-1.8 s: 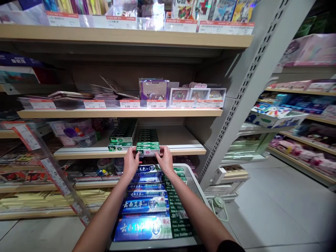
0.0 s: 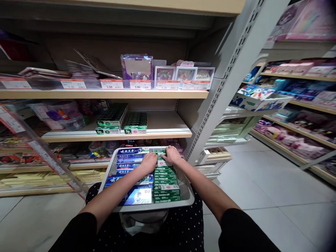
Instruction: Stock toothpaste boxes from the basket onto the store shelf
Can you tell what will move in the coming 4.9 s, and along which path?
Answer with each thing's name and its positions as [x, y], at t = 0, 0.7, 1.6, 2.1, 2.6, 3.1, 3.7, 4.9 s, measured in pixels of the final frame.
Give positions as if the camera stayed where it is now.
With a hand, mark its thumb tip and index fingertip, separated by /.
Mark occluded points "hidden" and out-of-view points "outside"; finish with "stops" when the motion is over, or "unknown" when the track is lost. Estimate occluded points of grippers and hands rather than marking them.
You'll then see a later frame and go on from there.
green and white toothpaste box with pink seal: [161, 154] [165, 161] [140, 156] [134, 136] [136, 132] stops
green and white toothpaste box with dark seal: hidden [165, 155] [141, 167] stops
green and white toothpaste box with pink seal: hidden [164, 150] [141, 161] stops
left hand: [156, 165]/[158, 159] [160, 164]/[158, 152] [134, 157]/[132, 155] [125, 134]/[124, 130] [127, 132]/[126, 127] [128, 129]/[128, 124] [125, 145]/[124, 136] [127, 169]/[128, 165]
right hand: [162, 155]/[165, 152] [170, 168]/[165, 150] [148, 153]/[151, 152] [143, 134]/[146, 132] [143, 132]/[146, 128] [143, 130]/[147, 126] [146, 145]/[148, 139] [147, 168]/[151, 166]

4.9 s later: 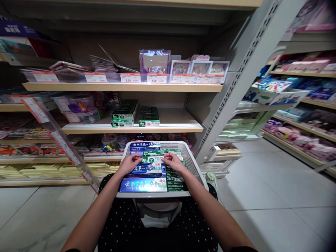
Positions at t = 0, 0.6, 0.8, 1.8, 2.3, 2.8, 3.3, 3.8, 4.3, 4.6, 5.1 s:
green and white toothpaste box with dark seal: [153, 160] [136, 134] [124, 122] [123, 120] stops
green and white toothpaste box with pink seal: [153, 153] [153, 153] [153, 153] [153, 153] [153, 153] [153, 152] [152, 151] [152, 150] [149, 126] [149, 125] [150, 122]
left hand: [142, 159]/[142, 156] [125, 133]/[122, 128] [115, 121]/[112, 119] [112, 118]/[108, 113] [141, 150]/[142, 145] [146, 152]/[145, 150] [144, 149]/[141, 150] [144, 148]/[141, 150] [141, 126]/[140, 124] [140, 125]/[140, 122] [140, 123]/[140, 119]
right hand: [162, 158]/[164, 157] [145, 135]/[148, 132] [133, 123]/[136, 120] [132, 118]/[133, 113] [164, 148]/[164, 141] [160, 151]/[162, 148] [159, 148]/[161, 148] [159, 148]/[161, 149] [157, 126]/[160, 122] [156, 125]/[159, 121] [156, 123]/[158, 119]

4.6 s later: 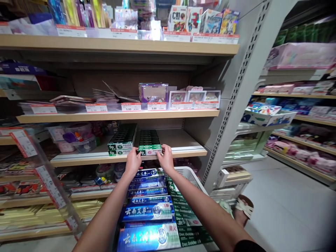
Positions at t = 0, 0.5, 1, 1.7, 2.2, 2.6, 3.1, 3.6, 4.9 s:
green and white toothpaste box with pink seal: hidden hidden hidden [181, 186] [180, 187] [183, 188] [166, 169] [150, 152] [150, 148]
left hand: [140, 152]/[140, 150] [140, 150]/[140, 145] [143, 154]/[139, 144] [176, 199]/[178, 196] [175, 199]/[173, 196] [176, 189]/[174, 186] [158, 167]/[154, 163] [141, 153]/[139, 150] [140, 149]/[140, 145]
right hand: [158, 151]/[160, 147] [157, 149]/[159, 145] [160, 151]/[163, 144] [191, 203]/[190, 198] [192, 199]/[189, 196] [192, 188]/[190, 183] [175, 170]/[177, 163] [159, 152]/[163, 148] [158, 148]/[159, 145]

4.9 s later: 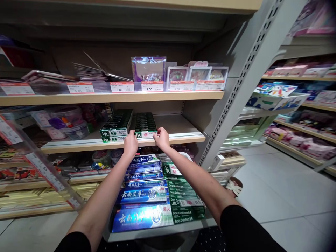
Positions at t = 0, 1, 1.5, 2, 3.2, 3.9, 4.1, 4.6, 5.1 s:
green and white toothpaste box with pink seal: [174, 170] [174, 170] [176, 170] [173, 169] [163, 147] [146, 138] stops
left hand: [136, 136]/[135, 131] [138, 144]/[138, 133] [170, 174]/[173, 169] [168, 174]/[169, 173] [155, 149]/[154, 144] [137, 140]/[136, 135] [137, 139]/[137, 133] stops
right hand: [155, 134]/[156, 131] [165, 140]/[164, 135] [182, 170]/[181, 167] unknown

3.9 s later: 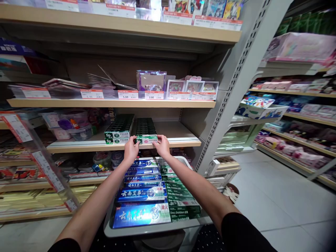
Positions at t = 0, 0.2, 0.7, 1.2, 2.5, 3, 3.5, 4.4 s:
green and white toothpaste box with pink seal: hidden hidden hidden hidden [178, 188] [176, 185] [176, 184] [171, 159]
left hand: [139, 142]/[138, 137] [139, 141]/[138, 136] [139, 139]/[138, 135] [139, 141]/[138, 134] [173, 193]/[173, 192] [169, 193]/[169, 189] [169, 193]/[169, 189] [164, 161]/[164, 156]
right hand: [154, 142]/[156, 137] [154, 140]/[156, 136] [153, 139]/[156, 135] [153, 140]/[157, 134] [180, 183]/[181, 181] [184, 189]/[180, 187] [182, 188]/[180, 186] [179, 161]/[175, 153]

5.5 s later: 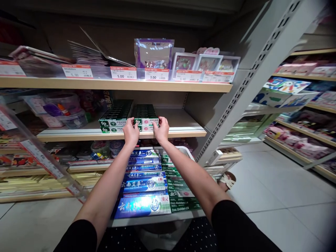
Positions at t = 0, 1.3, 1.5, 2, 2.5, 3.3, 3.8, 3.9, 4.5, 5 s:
green and white toothpaste box with pink seal: hidden hidden [169, 158] [173, 158] [173, 161] [175, 148] [157, 144] [153, 137] [146, 123] [146, 122]
left hand: [136, 123]/[134, 118] [144, 131]/[146, 125] [158, 143]/[159, 141] [165, 159]/[166, 161] [167, 160]/[166, 161] [165, 148]/[165, 143] [147, 143]/[144, 137] [143, 138]/[140, 132] [137, 123]/[134, 119] [137, 123]/[135, 118]
right hand: [154, 122]/[157, 117] [164, 130]/[165, 125] [171, 141]/[169, 139] [180, 159]/[176, 159] [179, 158]/[176, 159] [181, 149]/[181, 143] [166, 142]/[169, 138] [162, 138]/[166, 132] [155, 124]/[158, 119] [155, 122]/[158, 118]

